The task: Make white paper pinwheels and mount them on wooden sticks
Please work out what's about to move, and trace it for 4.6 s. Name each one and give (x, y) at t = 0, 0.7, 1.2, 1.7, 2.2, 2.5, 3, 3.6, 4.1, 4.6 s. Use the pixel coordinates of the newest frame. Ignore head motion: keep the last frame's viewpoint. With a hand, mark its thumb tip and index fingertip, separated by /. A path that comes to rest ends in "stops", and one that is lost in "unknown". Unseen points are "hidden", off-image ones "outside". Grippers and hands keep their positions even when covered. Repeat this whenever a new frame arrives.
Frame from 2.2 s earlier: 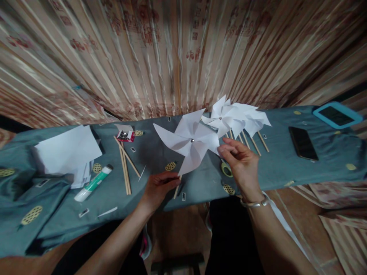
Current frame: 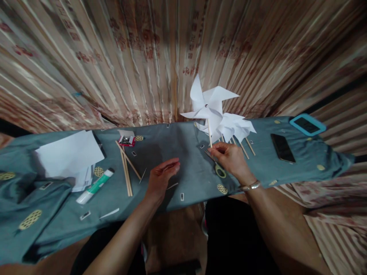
white paper pinwheel on a wooden stick: (206, 108) (209, 126) stops
square sheet of white paper: (70, 153) (70, 153) (70, 153) (70, 153) (70, 153) (70, 153) (71, 159) (70, 159) (76, 157) (156, 162)
left hand: (181, 166)/(178, 160) (174, 174)/(172, 168) (176, 178)/(176, 174) unknown
right hand: (208, 150)/(210, 154) (216, 153)/(217, 156) (218, 154)/(222, 156) (140, 229)/(133, 227) (82, 182)/(90, 183) (96, 167)/(98, 167) (93, 167)/(98, 167) (94, 166)/(99, 167) (91, 161)/(101, 161) (183, 160)/(181, 155)

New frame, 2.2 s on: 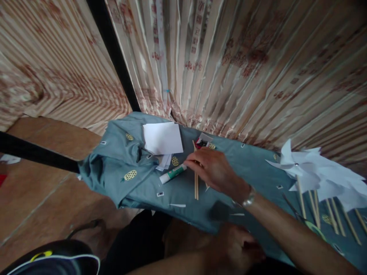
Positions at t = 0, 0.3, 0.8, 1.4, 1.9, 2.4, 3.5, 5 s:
square sheet of white paper: (163, 138) (163, 138) (163, 138) (163, 138) (174, 140) (272, 187) (251, 198) (240, 187)
left hand: (268, 263)/(267, 270) (265, 270)/(270, 265) (265, 266)/(271, 263) (267, 265)/(272, 262) (264, 256)/(271, 256) (260, 237)/(267, 242) (242, 212)/(242, 212) (245, 228)/(246, 203)
right hand: (185, 166)/(185, 168) (179, 153)/(178, 153) (177, 152)/(177, 154) (179, 152)/(179, 154) (187, 149)/(190, 152) (303, 201)/(308, 195) (263, 226)/(259, 215) (251, 189)/(252, 189)

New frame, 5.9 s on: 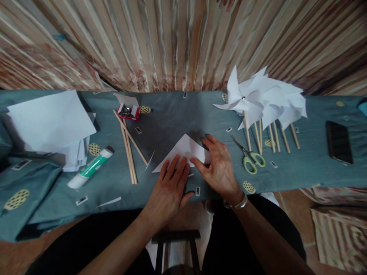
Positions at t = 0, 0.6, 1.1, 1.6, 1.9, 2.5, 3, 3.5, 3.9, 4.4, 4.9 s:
square sheet of white paper: (182, 153) (184, 152) (186, 152) (186, 153) (187, 154) (186, 155) (186, 154) (240, 135) (208, 153) (200, 164) (201, 166)
left hand: (194, 192)/(189, 167) (195, 191)/(190, 166) (194, 191)/(189, 166) (191, 188)/(189, 166) (191, 187)/(192, 167) (173, 209)/(172, 182) (185, 191)/(185, 168) (210, 174)/(236, 161) (196, 173)/(199, 173) (189, 182)/(195, 180) (186, 182)/(189, 178)
right hand: (192, 158)/(202, 141) (193, 162)/(207, 142) (222, 160)/(226, 144) (222, 161)/(220, 146) (212, 161)/(213, 147) (221, 159)/(219, 145) (203, 163)/(204, 153) (239, 164)/(232, 161) (206, 186)/(200, 177) (220, 175)/(209, 166) (219, 176)/(215, 177)

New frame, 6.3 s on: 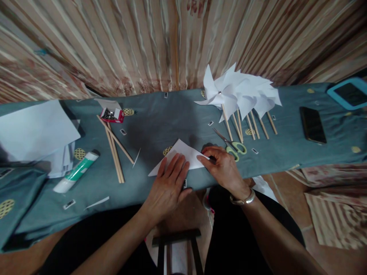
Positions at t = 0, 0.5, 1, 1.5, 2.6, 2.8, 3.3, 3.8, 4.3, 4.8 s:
square sheet of white paper: (180, 156) (180, 156) (181, 155) (183, 159) (181, 159) (181, 159) (181, 161) (178, 161) (185, 150) (185, 162)
left hand: (192, 188)/(189, 164) (193, 189)/(189, 164) (193, 188)/(189, 165) (170, 197)/(168, 172) (165, 185)/(158, 164) (171, 192)/(170, 171) (157, 206)/(157, 185) (151, 207)/(150, 185) (149, 196)/(138, 172) (169, 162)/(165, 147)
right hand: (199, 156)/(201, 159) (198, 156)/(201, 157) (190, 166)/(198, 147) (210, 163)/(213, 146) (195, 163)/(199, 148) (189, 166)/(200, 146) (205, 163)/(208, 146) (193, 163)/(193, 155) (208, 161)/(205, 161) (208, 167)/(202, 168)

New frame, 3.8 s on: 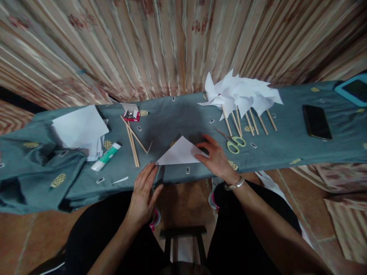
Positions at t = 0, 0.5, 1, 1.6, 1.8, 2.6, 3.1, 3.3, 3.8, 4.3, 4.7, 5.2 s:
square sheet of white paper: (183, 152) (188, 141) (188, 151) (180, 129) (174, 118) (165, 106) (134, 102) (141, 105) (154, 111) stops
green-handled scissors: (232, 141) (232, 141) (232, 141) (229, 140) (228, 141) (197, 147) (181, 156) (180, 161) (181, 157) stops
left hand: (160, 185)/(159, 166) (158, 175)/(151, 155) (175, 151)/(172, 140) (171, 140)/(170, 147) (171, 134)/(170, 138) (164, 124)/(162, 121) (152, 118)/(144, 114) (156, 121)/(150, 117) (167, 126)/(162, 124) (167, 127)/(163, 126) (166, 127)/(163, 126) (163, 124)/(162, 128)
right hand: (196, 155)/(195, 148) (206, 150)/(204, 150) (207, 156)/(203, 157) (232, 143)/(229, 139) (231, 146)/(232, 141) (195, 149)/(197, 143) (174, 156)/(171, 153) (170, 164)/(165, 158) stops

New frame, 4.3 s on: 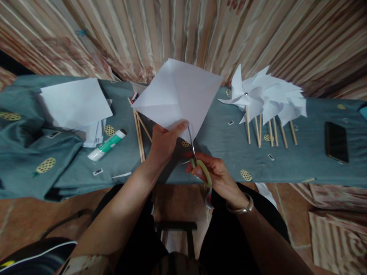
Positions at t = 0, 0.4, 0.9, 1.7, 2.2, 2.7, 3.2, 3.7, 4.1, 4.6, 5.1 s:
square sheet of white paper: (178, 100) (178, 100) (180, 97) (180, 98) (181, 99) (185, 102) (186, 101) (189, 103) (192, 106) stops
green-handled scissors: (195, 159) (194, 160) (194, 158) (194, 157) (194, 157) (196, 157) (196, 156) (197, 156) (199, 154) stops
left hand: (191, 122)/(184, 119) (189, 122)/(184, 120) (187, 119)/(183, 122) (179, 116)/(177, 128) (181, 117)/(179, 127) (187, 124)/(184, 129) (187, 125)/(184, 129) (189, 127)/(187, 131) (191, 129)/(189, 135) (192, 130)/(191, 135) (193, 131)/(190, 137)
right hand: (192, 167)/(182, 159) (190, 168)/(181, 159) (188, 168)/(181, 160) (189, 166)/(182, 158) (189, 167)/(183, 158) (188, 167)/(184, 157) (189, 167)/(184, 155) (189, 166)/(185, 156) (190, 164)/(186, 156) (190, 163)/(188, 159) (191, 162)/(191, 163)

